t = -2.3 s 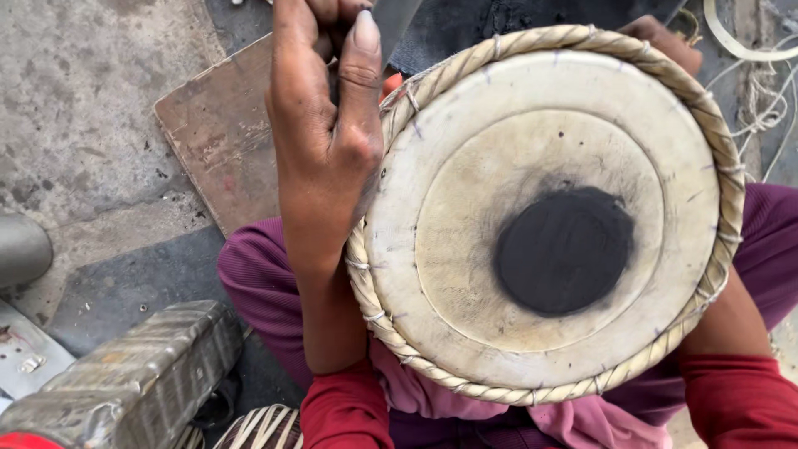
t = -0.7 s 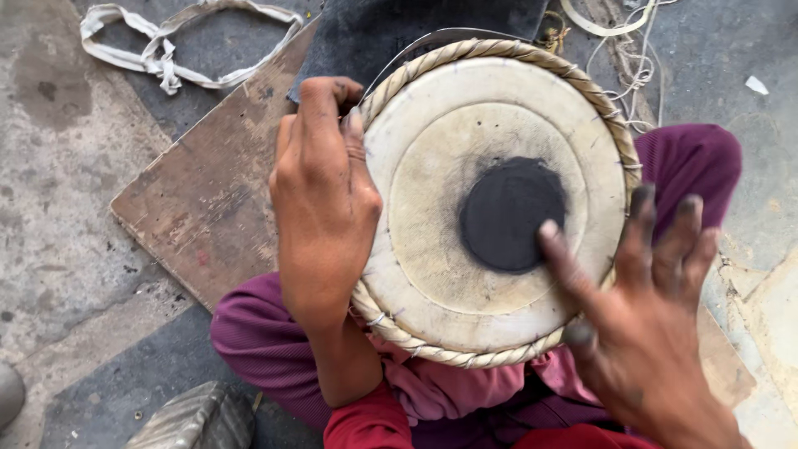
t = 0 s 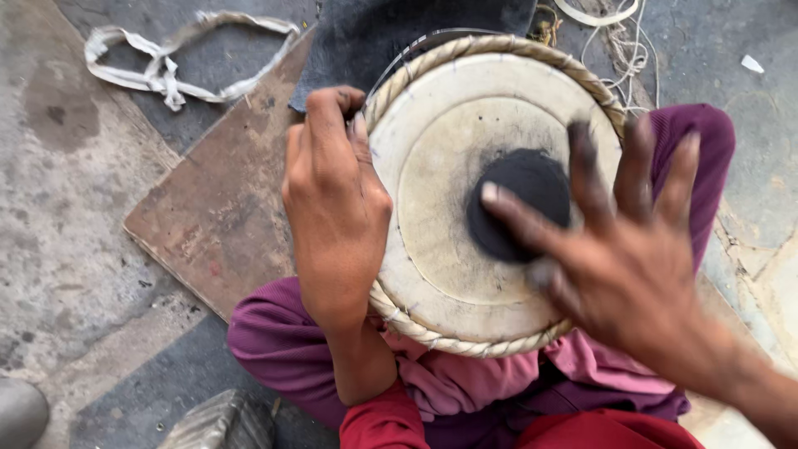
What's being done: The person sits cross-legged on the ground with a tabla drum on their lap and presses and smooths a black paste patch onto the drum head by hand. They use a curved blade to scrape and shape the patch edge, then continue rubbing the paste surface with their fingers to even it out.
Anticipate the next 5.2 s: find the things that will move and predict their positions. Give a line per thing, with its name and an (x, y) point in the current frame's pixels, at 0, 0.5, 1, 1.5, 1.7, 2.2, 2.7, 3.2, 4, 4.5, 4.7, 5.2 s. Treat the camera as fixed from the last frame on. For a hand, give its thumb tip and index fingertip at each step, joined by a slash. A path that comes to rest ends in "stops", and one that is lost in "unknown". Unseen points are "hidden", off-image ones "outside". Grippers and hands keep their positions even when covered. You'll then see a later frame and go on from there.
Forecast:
tabla drum with black patch: (486, 195) (497, 189) (493, 193) (511, 185) (518, 189) (526, 195) (503, 176) (521, 166) (520, 167) (498, 155) (494, 147) (498, 151)
thin curved metal blade: (426, 37) (400, 55) (424, 40) (382, 51) (370, 54) (396, 48) (305, 88) (387, 70) (385, 70) (341, 103) (323, 70) (366, 70)
left hand: (353, 131)/(350, 105) (356, 121)/(350, 99) (350, 125)/(344, 104) (327, 115)/(321, 93) (348, 113)/(342, 94) (364, 117)/(361, 100) (278, 159)/(244, 124) (361, 126)/(342, 92) (359, 118)/(353, 105) (306, 159)/(299, 120) (303, 136)/(293, 100) (344, 137)/(338, 109)
right hand: (527, 267)/(504, 198) (525, 302)/(506, 231) (575, 247)/(610, 165) (570, 246)/(525, 194) (557, 282)/(500, 238) (525, 280)/(499, 198) (620, 225)/(618, 132) (553, 284)/(502, 235) (516, 311)/(481, 242) (596, 178)/(599, 105) (583, 255)/(536, 211) (547, 278)/(491, 215)

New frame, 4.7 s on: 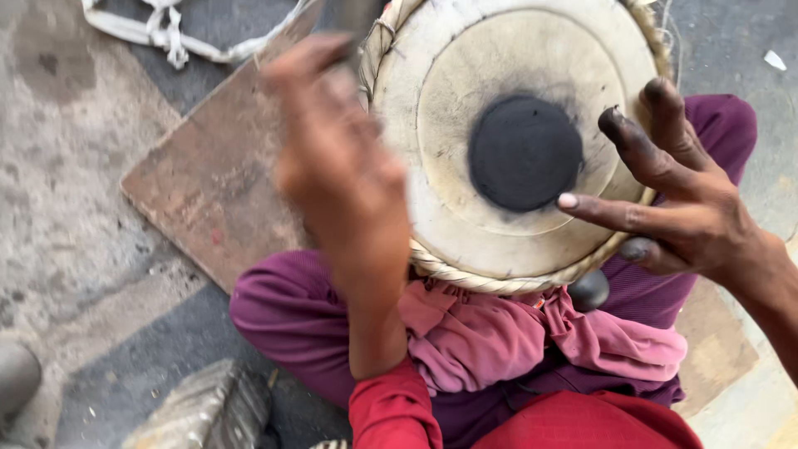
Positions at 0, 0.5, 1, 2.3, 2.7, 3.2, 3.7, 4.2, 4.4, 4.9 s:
tabla drum with black patch: (516, 125) (522, 126) (526, 127) (531, 138) stops
thin curved metal blade: (354, 22) (402, 26) (395, 30) (416, 23) (396, 6) outside outside outside outside (602, 109)
left hand: (327, 96)/(319, 54) (370, 101)/(369, 66) (362, 84)/(360, 60) (354, 91)/(355, 69) (342, 93)/(339, 76) (343, 98)/(336, 68) (327, 83)/(326, 55) (325, 83)/(317, 55) (359, 64)/(332, 22) (481, 97)/(503, 79)
right hand: (607, 240)/(560, 193) (564, 262)/(511, 196) (556, 273)/(507, 198) (542, 240)/(522, 163) (538, 255)/(522, 176) (557, 192)/(543, 129) (547, 236)/(528, 166) (573, 205)/(573, 132) (597, 172)/(597, 104) (657, 196)/(692, 148)

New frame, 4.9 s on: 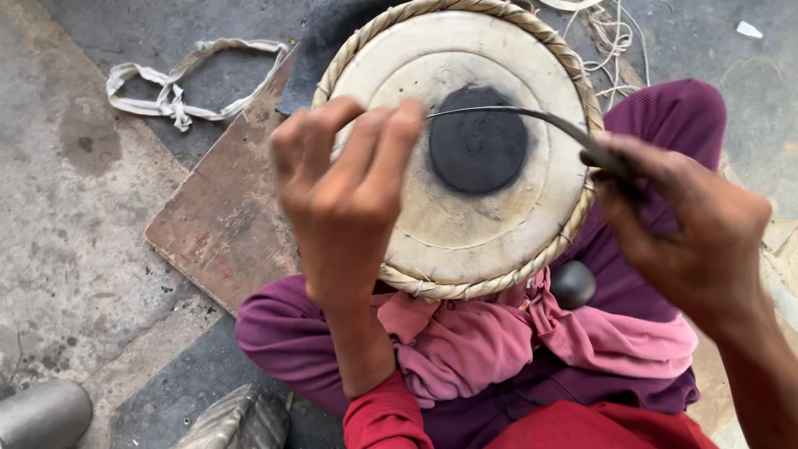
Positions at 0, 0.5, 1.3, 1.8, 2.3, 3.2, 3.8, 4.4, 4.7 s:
thin curved metal blade: (517, 111) (528, 101) (523, 107) (546, 136) (593, 77) (323, 74) (333, 29) stops
left hand: (403, 118)/(413, 101) (428, 57)/(435, 59) (433, 51)/(442, 51) (400, 204)/(417, 179) (519, 225)/(517, 200) (310, 135)/(302, 129) (336, 104)/(347, 68) (336, 111)/(348, 66) (335, 113)/(347, 67)
right hand: (602, 182)/(618, 132) (600, 186)/(611, 146) (591, 207)/(599, 170) (657, 187)/(668, 168) (561, 176)/(678, 56) (555, 28)/(549, 39) (525, 230)/(499, 177) (504, 231)/(489, 159) (506, 226)/(483, 161)

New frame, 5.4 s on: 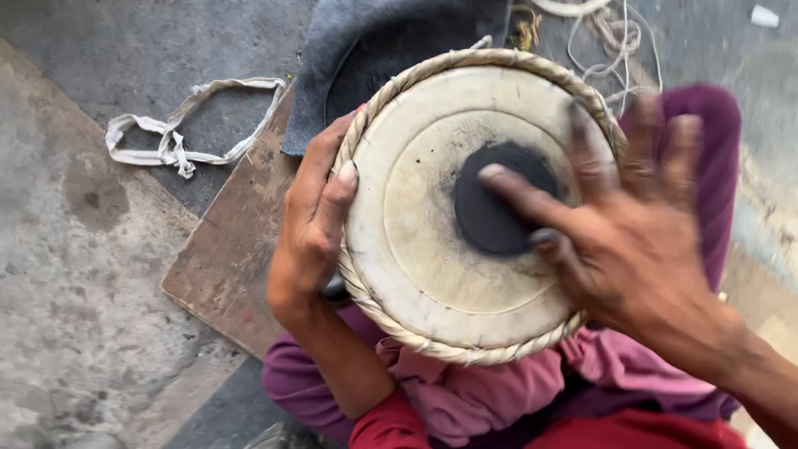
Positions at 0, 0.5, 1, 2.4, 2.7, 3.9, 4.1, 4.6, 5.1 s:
left hand: (349, 169)/(359, 117) (353, 171)/(358, 118) (350, 173)/(353, 121) (348, 166)/(345, 130) (352, 162)/(347, 127) (346, 160)/(341, 120) (355, 170)/(341, 104) (390, 158)/(347, 82) (360, 140)/(354, 95)
right hand: (542, 245)/(506, 196) (519, 277)/(487, 224) (537, 270)/(530, 192) (535, 266)/(528, 187) (545, 245)/(531, 174) (511, 261)/(498, 186) (512, 267)/(507, 186) (509, 263)/(482, 199) (514, 231)/(489, 173)

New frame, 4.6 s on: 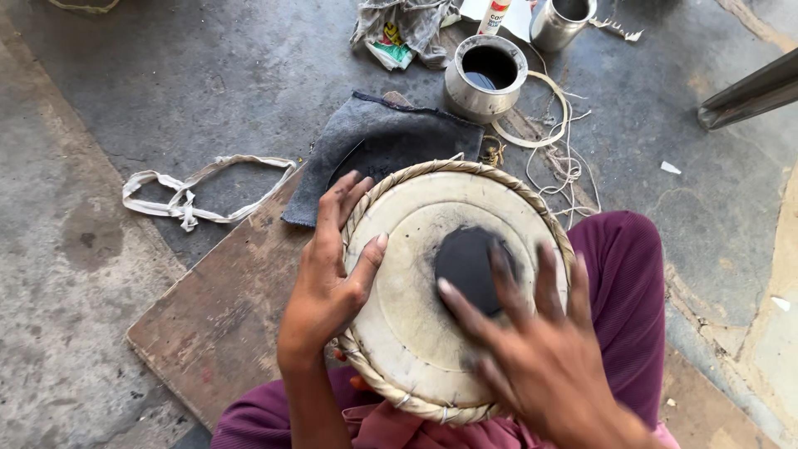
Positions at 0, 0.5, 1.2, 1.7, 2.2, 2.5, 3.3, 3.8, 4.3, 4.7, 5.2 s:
tabla drum with black patch: (454, 289) (453, 290) (463, 283) (462, 278) (482, 310) (496, 348) (469, 353) (453, 340) (431, 313) (432, 321) (429, 314)
thin curved metal blade: (347, 157) (347, 157) (347, 157) (347, 157) (347, 157) (347, 157) (347, 157) (347, 157) (347, 157) (347, 157) (338, 191)
blue-grey denim cloth: (384, 142) (384, 142) (384, 142) (384, 142) (384, 142) (384, 142) (384, 142) (371, 173) (371, 179) (382, 181) (373, 184)
left hand: (380, 238)/(354, 176) (357, 221)/(358, 186) (373, 222)/(365, 180) (368, 223)/(366, 184) (402, 260)/(379, 201) (421, 331)/(365, 258) (403, 361)/(332, 284) (373, 362)/(313, 293) (358, 332)/(303, 272) (350, 320)/(299, 265) (330, 245)/(305, 237)
right hand: (473, 343)/(452, 280) (480, 316)/(460, 261) (495, 350)/(475, 287) (495, 328)/(478, 265) (543, 422)/(526, 337) (568, 442)/(537, 381) (587, 281)/(582, 261) (395, 123)/(395, 93) (431, 154)/(434, 124) (412, 203)/(403, 166) (404, 168)/(407, 126)

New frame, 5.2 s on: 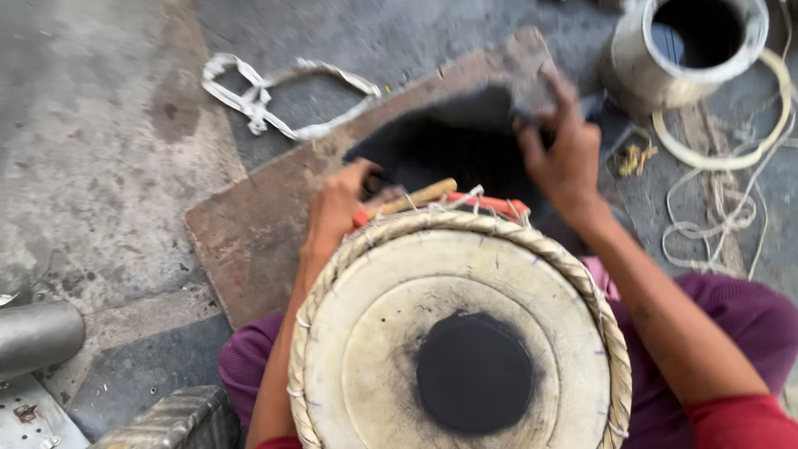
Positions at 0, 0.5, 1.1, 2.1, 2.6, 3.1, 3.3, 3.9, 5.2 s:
tabla drum with black patch: (459, 368) (459, 368) (459, 368) (459, 368) (456, 331) (423, 268) (477, 313) (486, 329) (482, 326)
thin curved metal blade: (403, 162) (413, 153) (313, 147) (326, 171) (326, 171) (326, 171) (326, 171) (326, 171) (217, 259)
blue-grey denim cloth: (468, 143) (478, 146) (481, 151) (471, 137) (536, 130) (563, 129) (570, 120) (580, 109) hidden
left hand: (397, 193)/(374, 173) (393, 178)/(372, 182) (303, 194)/(294, 201) (212, 232)/(221, 237) (487, 258)/(442, 151) (592, 417)/(625, 321) (560, 405)/(577, 278) outside/(519, 322) (249, 239)/(239, 243)
right hand: (514, 131)/(541, 77) (515, 125)/(538, 74) (503, 196)/(493, 135) (597, 97)/(579, 126) (585, 95)/(572, 96) (602, 79)/(581, 117) (577, 98)/(562, 95) (604, 95)/(593, 130) outside/(790, 218)

